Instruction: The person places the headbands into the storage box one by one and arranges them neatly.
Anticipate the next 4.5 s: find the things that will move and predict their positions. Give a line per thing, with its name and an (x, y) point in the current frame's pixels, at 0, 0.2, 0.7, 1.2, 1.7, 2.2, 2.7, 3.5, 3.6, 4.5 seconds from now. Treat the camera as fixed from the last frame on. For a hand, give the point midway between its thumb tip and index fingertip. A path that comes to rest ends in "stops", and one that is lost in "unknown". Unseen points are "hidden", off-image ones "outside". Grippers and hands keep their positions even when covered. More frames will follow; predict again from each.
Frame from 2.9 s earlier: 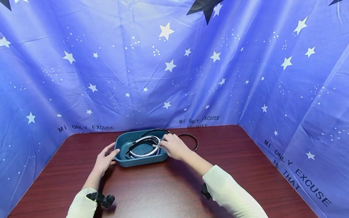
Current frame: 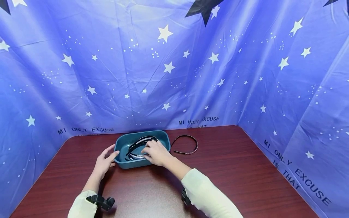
right hand: (144, 156) (144, 156) (148, 152) (160, 146) (174, 145) (185, 147) (194, 149) (196, 152) (196, 153) (192, 150)

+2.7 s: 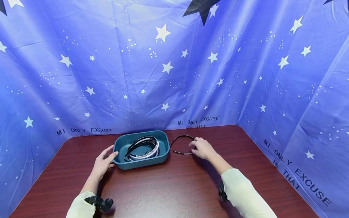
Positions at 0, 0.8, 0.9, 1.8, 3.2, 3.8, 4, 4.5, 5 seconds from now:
black headband with pink decoration: (183, 145) (184, 145) (184, 145) (186, 141) (184, 138) (180, 136) (179, 136) (176, 135) (171, 136)
right hand: (193, 149) (195, 152) (195, 153) (192, 151) (191, 146) (187, 145) (186, 144) (183, 144) (178, 144)

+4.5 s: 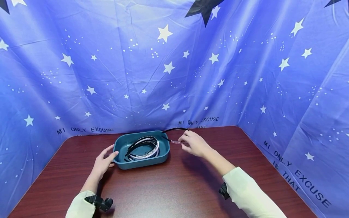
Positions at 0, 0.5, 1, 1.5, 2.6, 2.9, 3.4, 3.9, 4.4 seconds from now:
black headband with pink decoration: (177, 136) (172, 136) (165, 137) (158, 139) (147, 143) (145, 144) stops
right hand: (183, 144) (178, 144) (172, 145) (166, 147) (152, 152) (151, 153) (148, 152) stops

